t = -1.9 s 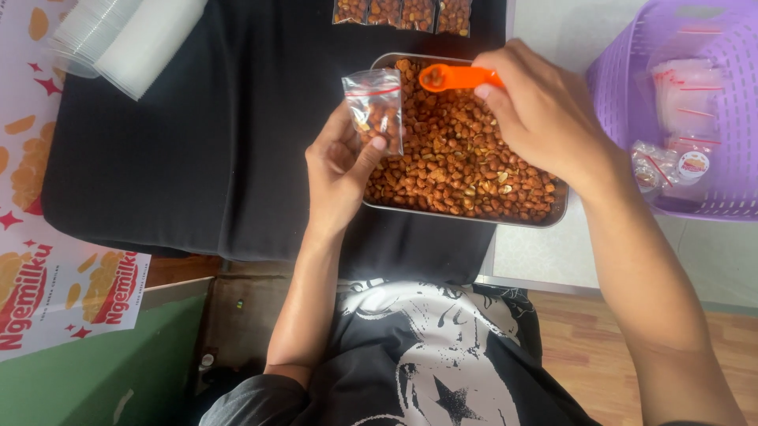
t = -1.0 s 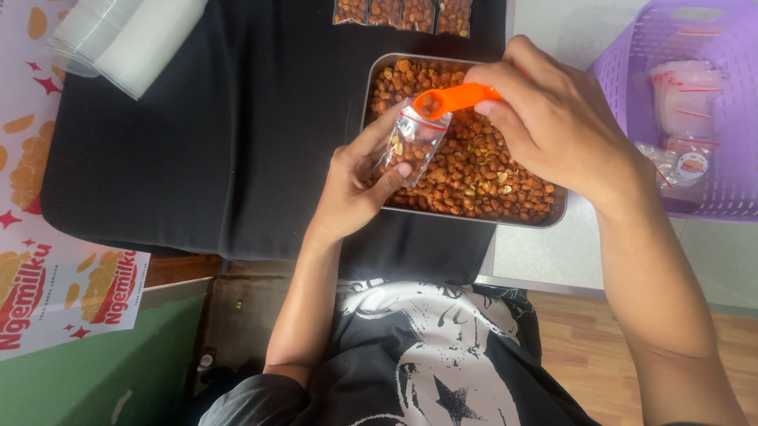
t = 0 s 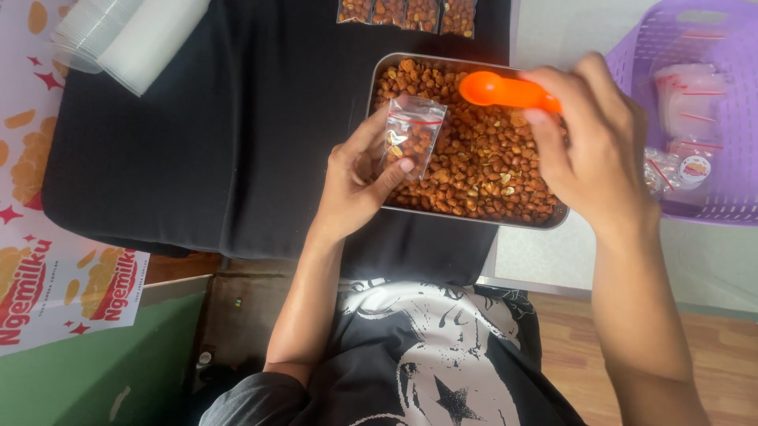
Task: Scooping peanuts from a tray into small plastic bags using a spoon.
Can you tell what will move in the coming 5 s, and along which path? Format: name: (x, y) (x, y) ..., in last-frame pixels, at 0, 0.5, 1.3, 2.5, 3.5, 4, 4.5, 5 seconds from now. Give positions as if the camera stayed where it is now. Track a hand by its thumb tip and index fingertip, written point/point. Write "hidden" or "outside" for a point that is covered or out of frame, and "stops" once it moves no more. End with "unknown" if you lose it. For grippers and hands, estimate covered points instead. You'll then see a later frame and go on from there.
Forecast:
orange plastic spoon: (509, 92) (556, 171) (487, 178) (510, 145) (493, 139) (486, 131) (498, 129) (491, 133)
small clear zip bag of peanuts: (412, 136) (394, 131) (391, 132) (442, 178) (441, 167) (440, 160) stops
left hand: (415, 164)/(400, 100) (404, 149)/(400, 119) (394, 136)/(397, 116) (437, 222)/(442, 131) (429, 180)/(454, 124) (439, 180)/(452, 114) stops
right hand: (532, 98)/(530, 76) (574, 186)/(568, 164) (498, 189)/(497, 176) (535, 159)/(524, 135) (518, 145)/(496, 122) (512, 128)/(497, 114) (521, 133)/(508, 114) (517, 134)/(502, 114)

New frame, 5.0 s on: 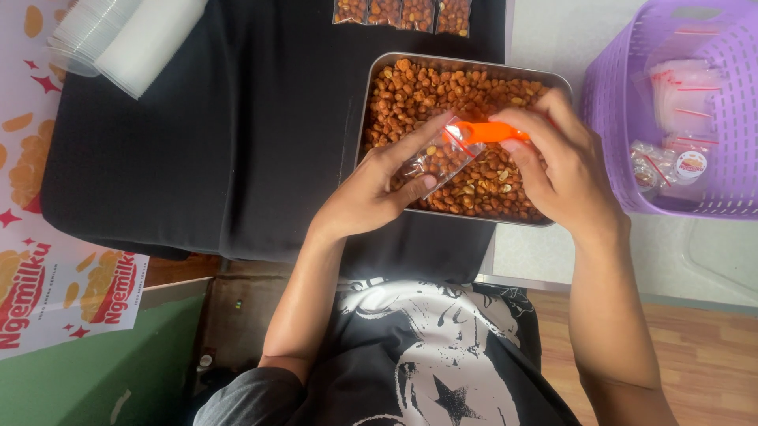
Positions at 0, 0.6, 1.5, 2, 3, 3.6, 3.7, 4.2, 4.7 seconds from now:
orange plastic spoon: (488, 133) (538, 148) (542, 207) (549, 207) stops
small clear zip bag of peanuts: (438, 157) (428, 144) (435, 159) (485, 174) outside outside outside outside outside
left hand: (436, 179)/(449, 112) (430, 169)/(414, 95) (430, 165)/(440, 134) (466, 161)/(496, 147) (619, 41)/(595, 21) (610, 13)/(598, 2) (601, 10)/(602, 1) (581, 6)/outside outside
right hand: (513, 133)/(498, 113) (561, 157)/(551, 141) (560, 226)/(566, 191) (534, 229)/(554, 183) outside outside outside outside outside

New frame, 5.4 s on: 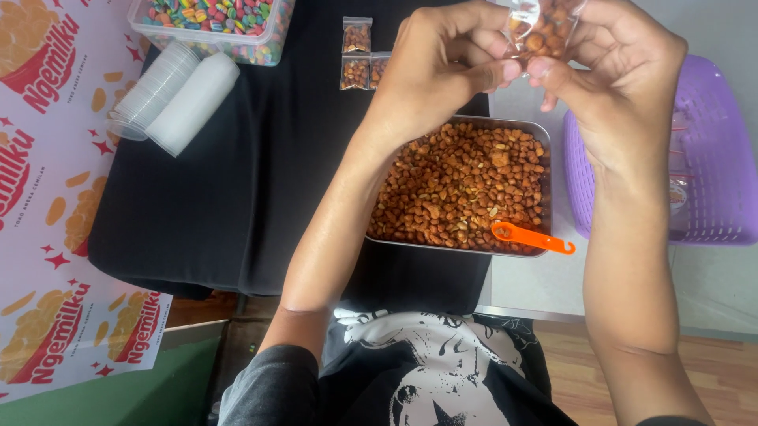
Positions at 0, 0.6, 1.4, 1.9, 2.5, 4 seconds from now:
small clear zip bag of peanuts: (542, 28) (551, 33) (538, 50) (534, 54) (530, 55) (532, 72)
left hand: (526, 69)/(529, 38) (535, 66)/(539, 39) (532, 65)/(539, 51) (541, 67)/(533, 61) (533, 59)/(518, 69) (537, 51)/(508, 90)
right hand: (524, 63)/(551, 19) (525, 66)/(557, 40) (532, 62)/(550, 48) (543, 51)/(543, 53) (531, 57)/(562, 60) (537, 50)/(553, 45)

